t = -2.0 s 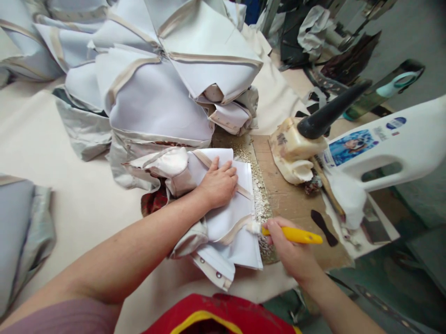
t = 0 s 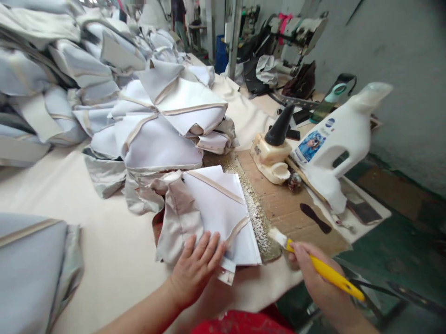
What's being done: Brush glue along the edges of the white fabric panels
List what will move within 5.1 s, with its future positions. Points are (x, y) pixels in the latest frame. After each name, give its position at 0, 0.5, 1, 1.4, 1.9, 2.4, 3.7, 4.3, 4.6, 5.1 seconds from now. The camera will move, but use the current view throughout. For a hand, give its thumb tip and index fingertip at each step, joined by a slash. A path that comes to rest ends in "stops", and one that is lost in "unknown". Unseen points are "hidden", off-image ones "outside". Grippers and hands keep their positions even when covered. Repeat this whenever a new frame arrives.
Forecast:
yellow-handled glue brush: (314, 263) (352, 251) (342, 243) (285, 192) (234, 159) (235, 158) (253, 175) (241, 165) (253, 182) (257, 188)
right hand: (298, 249)/(292, 250) (335, 237)/(325, 230) (337, 229)/(317, 233) (272, 188)/(270, 194) (229, 158)/(230, 164) (229, 158)/(231, 165) (244, 175)/(247, 184) (234, 164)/(236, 172) (245, 178)/(247, 187) (248, 186)/(251, 196)

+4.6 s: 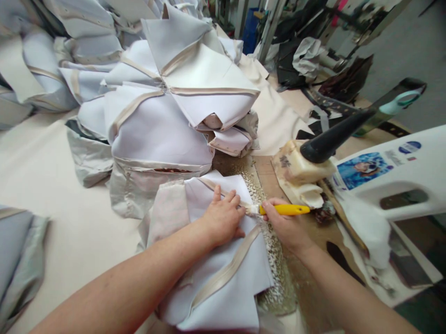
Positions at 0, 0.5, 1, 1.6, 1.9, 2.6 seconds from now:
yellow-handled glue brush: (279, 210) (283, 221) (285, 227) (291, 226) (296, 237) (308, 298)
white fabric bag panel with beige trim: (208, 250) (209, 250) (210, 250) (208, 247) (206, 245) (205, 242)
right hand: (268, 202)/(268, 214) (271, 214)/(272, 227) (269, 216)/(270, 229) (275, 224)/(274, 236) (277, 228)/(276, 241) (287, 276)/(286, 291)

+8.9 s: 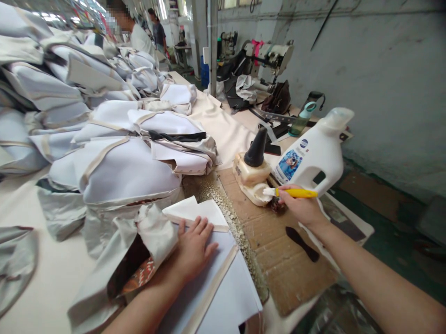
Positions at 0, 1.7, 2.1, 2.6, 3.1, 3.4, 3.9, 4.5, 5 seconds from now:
yellow-handled glue brush: (291, 193) (236, 202) (232, 195) (251, 220) (253, 243) (250, 233) (263, 251) (274, 284) outside
white fabric bag panel with beige trim and gray lining: (180, 271) (186, 278) (188, 279) (187, 282) (188, 283) (187, 285) (183, 280) (181, 274) (179, 273)
left hand: (215, 242)/(213, 225) (217, 236)/(211, 220) (219, 245)/(217, 225) (219, 259)/(220, 239) (219, 258)/(221, 239) (219, 258)/(221, 239) (236, 308)/(237, 272) (236, 305)/(236, 272) (236, 304)/(236, 273)
right hand: (281, 193)/(278, 194) (228, 202)/(231, 211) (223, 196)/(225, 206) (237, 219)/(240, 229) (240, 241)/(243, 251) (239, 230)/(238, 237) (249, 246)/(248, 253) (261, 276)/(261, 287) (285, 333)/outside

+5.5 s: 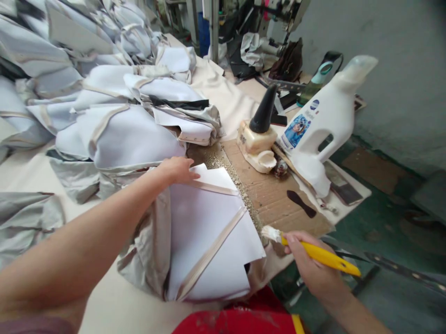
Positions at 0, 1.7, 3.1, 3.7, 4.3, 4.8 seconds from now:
yellow-handled glue brush: (309, 250) (314, 159) (244, 172) (237, 158) (245, 179) (251, 185)
white fabric bag panel with beige trim and gray lining: (192, 232) (122, 180) (197, 221) (199, 221) (198, 222) (200, 225)
left hand: (200, 177)/(195, 166) (114, 149)/(95, 136) (219, 189)/(218, 177) stops
right hand: (288, 238)/(283, 245) (300, 150)/(293, 154) (235, 170)/(237, 181) (230, 157)/(231, 166) (235, 174)/(236, 183) (240, 183)/(244, 193)

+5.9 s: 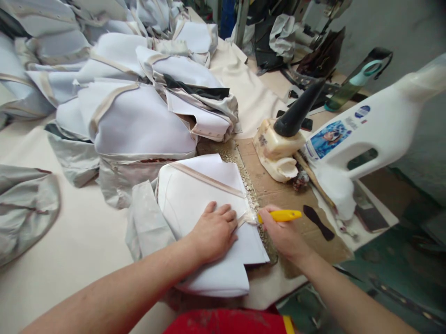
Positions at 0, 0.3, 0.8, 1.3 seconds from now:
yellow-handled glue brush: (275, 216) (274, 206) (282, 220) (294, 278)
left hand: (238, 238)/(238, 228) (238, 237)/(238, 227) (238, 239)/(239, 227) (250, 298)/(251, 258)
right hand: (261, 209)/(263, 222) (263, 204)/(260, 211) (269, 216)/(267, 225) (279, 267)/(276, 279)

